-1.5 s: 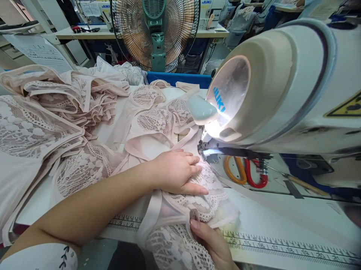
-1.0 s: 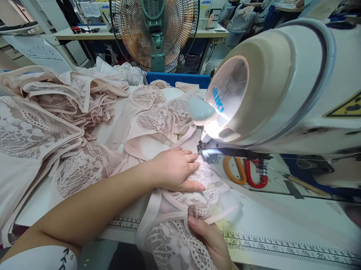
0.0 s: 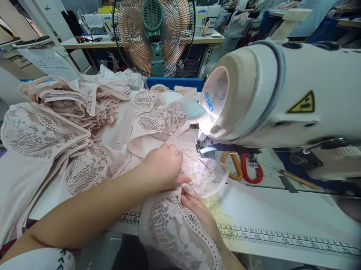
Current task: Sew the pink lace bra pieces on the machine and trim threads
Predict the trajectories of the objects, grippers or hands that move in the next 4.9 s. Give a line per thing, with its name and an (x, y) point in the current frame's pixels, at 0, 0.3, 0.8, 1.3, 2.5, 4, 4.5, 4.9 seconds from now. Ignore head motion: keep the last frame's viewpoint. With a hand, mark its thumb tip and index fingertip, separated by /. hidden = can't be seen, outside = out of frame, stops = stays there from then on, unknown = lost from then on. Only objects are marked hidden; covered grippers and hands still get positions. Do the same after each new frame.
pink lace bra piece: (178, 191) (166, 179) (165, 186) (168, 184) (170, 165) (170, 151) (164, 144) (164, 144)
pink lace bra piece: (86, 171) (86, 171) (86, 171) (86, 171) (86, 171) (86, 171) (86, 171) (62, 216)
left hand: (186, 176)/(179, 155) (161, 158)/(170, 143) (187, 185)/(193, 169) (190, 187)/(200, 179) (188, 163)/(197, 168) (182, 177)/(172, 166) (126, 161)/(132, 144) (85, 180)/(86, 182)
right hand: (179, 192)/(171, 191) (180, 245)/(170, 236) (220, 178)/(210, 173) (212, 187)/(203, 182) (224, 180)/(216, 173) unknown

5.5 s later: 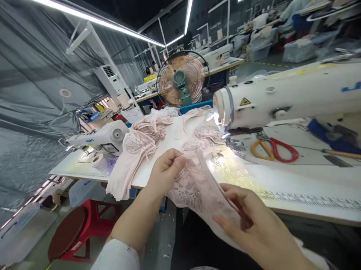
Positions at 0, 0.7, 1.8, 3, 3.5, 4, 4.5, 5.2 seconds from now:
pink lace bra piece: (203, 197) (241, 211) (236, 213) (217, 186) (216, 187) (222, 183) (229, 183) (234, 181)
left hand: (185, 157)/(185, 165) (209, 174)/(203, 176) (217, 178)/(206, 181) (180, 149)/(172, 149) (167, 155)/(159, 155) (193, 149)/(186, 151) (207, 154)/(208, 154) (220, 166)/(218, 169)
right hand: (218, 213)/(223, 200) (256, 213)/(253, 215) unknown

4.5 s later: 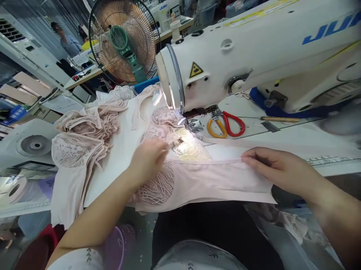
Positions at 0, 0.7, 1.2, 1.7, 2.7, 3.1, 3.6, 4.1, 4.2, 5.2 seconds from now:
pink lace bra piece: (189, 180) (193, 178) (193, 179) (197, 192) (167, 162) (184, 172) (183, 174) (184, 175) (185, 175) (181, 174)
left hand: (163, 150)/(166, 150) (179, 160)/(178, 163) (176, 162)/(175, 165) (172, 173)/(168, 175) (131, 157)/(132, 161) (163, 186)/(165, 187) (162, 189)/(168, 188) (161, 189)/(166, 191) (160, 189)/(165, 190) (157, 189)/(165, 187)
right hand: (244, 158)/(244, 164) (248, 163)/(241, 156) (260, 167)/(261, 168) (279, 182)/(260, 172) (270, 154)/(260, 144) (251, 198)/(241, 198) (248, 198)/(244, 199) (235, 201)/(237, 200) (236, 203)/(238, 200) (258, 206)/(255, 206)

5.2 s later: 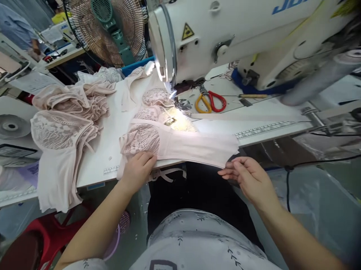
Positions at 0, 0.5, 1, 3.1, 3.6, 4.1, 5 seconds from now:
pink lace bra piece: (172, 146) (173, 147) (159, 133) hidden (155, 133) (157, 129) (161, 135)
left hand: (150, 161)/(158, 159) (154, 162)/(157, 159) (143, 154)/(142, 151) (103, 144)/(111, 141) (148, 177)/(152, 167) (161, 169)/(156, 155) (159, 169)/(160, 158)
right hand: (233, 160)/(231, 164) (184, 166)/(182, 157) (159, 147)/(162, 148) unknown

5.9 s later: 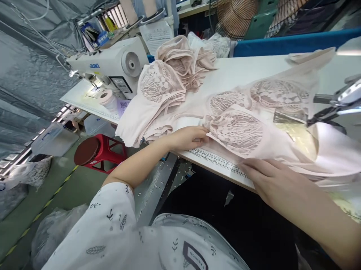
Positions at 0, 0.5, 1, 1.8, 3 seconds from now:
left hand: (201, 144)/(207, 146) (196, 149)/(198, 150) (194, 148)/(198, 151) (192, 149)/(196, 149) (195, 155)/(196, 155)
right hand: (261, 175)/(240, 166) (256, 175)/(239, 167) (256, 175)/(240, 169) (249, 172)/(243, 174) unknown

